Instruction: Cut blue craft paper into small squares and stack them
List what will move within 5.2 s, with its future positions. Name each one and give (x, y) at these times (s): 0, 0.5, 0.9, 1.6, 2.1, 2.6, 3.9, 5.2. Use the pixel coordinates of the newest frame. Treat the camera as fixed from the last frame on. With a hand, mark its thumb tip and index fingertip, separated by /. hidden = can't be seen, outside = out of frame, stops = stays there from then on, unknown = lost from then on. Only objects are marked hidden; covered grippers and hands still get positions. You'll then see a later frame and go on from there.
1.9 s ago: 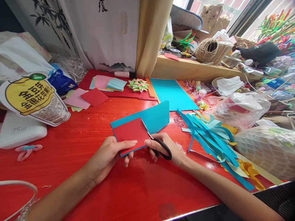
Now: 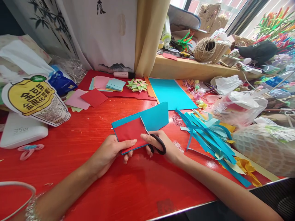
black-handled scissors: (152, 138) (152, 138) (151, 137) (151, 135) (150, 134) (149, 133) (158, 126) (154, 143)
red paper square: (131, 134) (131, 135) (131, 136) (132, 136) (133, 137) (133, 136) (134, 143) (119, 126)
small blue paper squares: hidden hidden hidden hidden hidden hidden (142, 124) (131, 111)
left hand: (138, 139)/(134, 151) (139, 141)/(135, 152) (138, 141)/(136, 150) (140, 143)/(135, 153) (140, 143)/(136, 154) (140, 142)/(136, 153) (134, 139)/(133, 145) (130, 130)/(131, 131)
right hand: (141, 135)/(150, 152) (139, 136)/(150, 150) (138, 135)/(148, 148) (137, 135)/(149, 143) (138, 133)/(150, 142) (138, 133)/(148, 142) (145, 131)/(148, 125) (145, 150)/(142, 148)

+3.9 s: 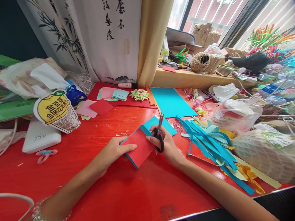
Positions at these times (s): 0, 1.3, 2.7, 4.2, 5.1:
black-handled scissors: (159, 133) (156, 148) (155, 149) (153, 147) (152, 148)
red paper square: (138, 147) (126, 132) (126, 132) (127, 134) (128, 135)
small blue paper squares: (146, 130) (136, 119) (137, 120) (137, 123) (138, 123)
left hand: (138, 144)/(137, 149) (135, 136)/(136, 137) (135, 137)/(136, 140) (136, 139)/(137, 143) (136, 140)/(135, 146)
right hand: (148, 137)/(151, 131) (149, 154)/(146, 153) (146, 154)/(147, 155) (144, 151)/(150, 157) (142, 150)/(151, 158)

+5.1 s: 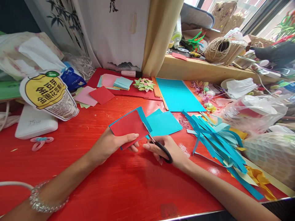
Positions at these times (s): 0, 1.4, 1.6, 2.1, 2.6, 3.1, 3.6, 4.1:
red paper square: (129, 128) (132, 132) (132, 132) (133, 134) (134, 136) (135, 136) stops
small blue paper squares: (141, 115) (139, 114) (139, 115) (139, 116) (140, 117) (140, 119) (141, 120) (140, 122)
left hand: (138, 134)/(137, 140) (141, 139)/(139, 143) (142, 140)/(141, 145) (143, 141)/(142, 148) (144, 142)/(144, 149) (145, 142)/(144, 149) (146, 144)/(144, 151) (147, 146)/(146, 152)
right hand: (144, 145)/(153, 154) (143, 144)/(151, 153) (144, 144)/(156, 156) (143, 144)/(151, 151) (144, 145)/(148, 122) (144, 143)/(146, 124) (145, 142)/(154, 151) (146, 143)/(156, 150)

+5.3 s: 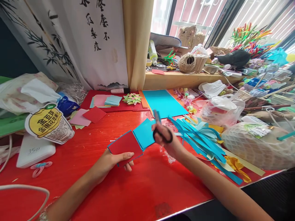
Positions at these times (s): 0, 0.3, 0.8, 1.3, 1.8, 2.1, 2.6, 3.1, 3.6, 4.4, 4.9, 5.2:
black-handled scissors: (160, 129) (207, 118) (225, 118) (148, 176) (143, 178) stops
red paper square: (125, 147) (120, 141) (122, 142) (116, 138) (120, 140) (127, 140) (143, 120) (151, 115) (146, 139) (138, 128) (132, 131) (134, 134)
blue paper sheets: (145, 133) (145, 133) (145, 133) (145, 133) (145, 133) (145, 133) (145, 133) (145, 133) (151, 126) (153, 118) (147, 118) (148, 122)
small blue paper squares: (124, 149) (121, 142) (125, 144) (117, 141) (120, 140) (121, 143) (118, 132) (117, 120) stops
narrow blue paper strip: (157, 117) (206, 111) hidden hidden hidden hidden hidden hidden hidden hidden hidden hidden
left hand: (133, 153)/(132, 161) (129, 145)/(128, 153) (131, 146)/(130, 152) (125, 142)/(125, 151) (130, 146)/(132, 149) (126, 141)/(123, 144) (116, 131)/(115, 133) (115, 120)/(109, 117) (143, 137)/(134, 131) (133, 127)/(139, 122) (132, 128)/(128, 119) (131, 134)/(129, 120)
right hand: (157, 123)/(153, 131) (210, 108)/(202, 107) (236, 111)/(224, 106) (158, 190)/(142, 164) (128, 142)/(131, 140) (136, 137)/(139, 142) (150, 120)/(152, 125) (158, 114)/(158, 120) (150, 135)/(156, 135) (153, 122)/(152, 114) (151, 125)/(151, 111) (151, 125)/(152, 112)

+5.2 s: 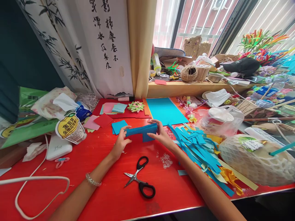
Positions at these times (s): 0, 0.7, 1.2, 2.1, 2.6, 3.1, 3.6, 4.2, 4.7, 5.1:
black-handled scissors: (138, 178) (138, 178) (138, 178) (138, 178) (138, 178) (138, 178) (138, 178) (136, 166) (147, 143) (146, 146)
red paper square: (134, 139) (134, 137) (132, 136) (133, 137) (133, 138) (133, 137) (132, 136) (120, 129) (120, 127) (123, 128)
blue paper sheets: (144, 131) (143, 131) (142, 132) (143, 134) (142, 135) (141, 135) (140, 134) (119, 116) (114, 114) (110, 116)
left hand: (131, 139)/(131, 127) (136, 138)/(135, 132) (136, 138)/(135, 134) (135, 141)/(135, 137) (136, 141)/(136, 135) (135, 140)/(136, 134) (134, 140)/(134, 136) (123, 130)/(123, 128) (123, 129)/(124, 128) (126, 131)/(127, 129)
right hand: (149, 133)/(150, 121) (149, 132)/(149, 129) (150, 132)/(147, 127) (150, 133)/(148, 130) (150, 133)/(148, 130) (150, 133)/(149, 130) (151, 129)/(151, 125) (141, 169)/(139, 167) (141, 147)/(142, 143) (140, 149)/(138, 142)

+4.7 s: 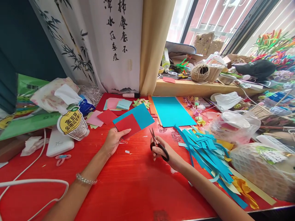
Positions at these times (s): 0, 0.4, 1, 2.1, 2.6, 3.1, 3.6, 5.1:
black-handled scissors: (157, 146) (156, 149) (157, 150) (158, 150) stops
red paper square: (128, 126) (132, 128) (138, 132) stops
blue paper sheets: (141, 116) (146, 117) (152, 123) (154, 123) (154, 123) (154, 124) (154, 124) (152, 125)
left hand: (132, 129)/(131, 127) (136, 131)/(135, 129) (141, 136)/(140, 136) (141, 138)/(135, 140) (142, 136)/(141, 135) (142, 137)/(139, 141) (143, 139)/(142, 142) (141, 138)/(142, 142)
right hand: (152, 150)/(151, 145) (150, 152)/(146, 144) (152, 151)/(147, 145) (151, 151)/(148, 148) (151, 151)/(148, 151) (151, 151)/(153, 155) (150, 153)/(154, 157) (150, 152)/(155, 159)

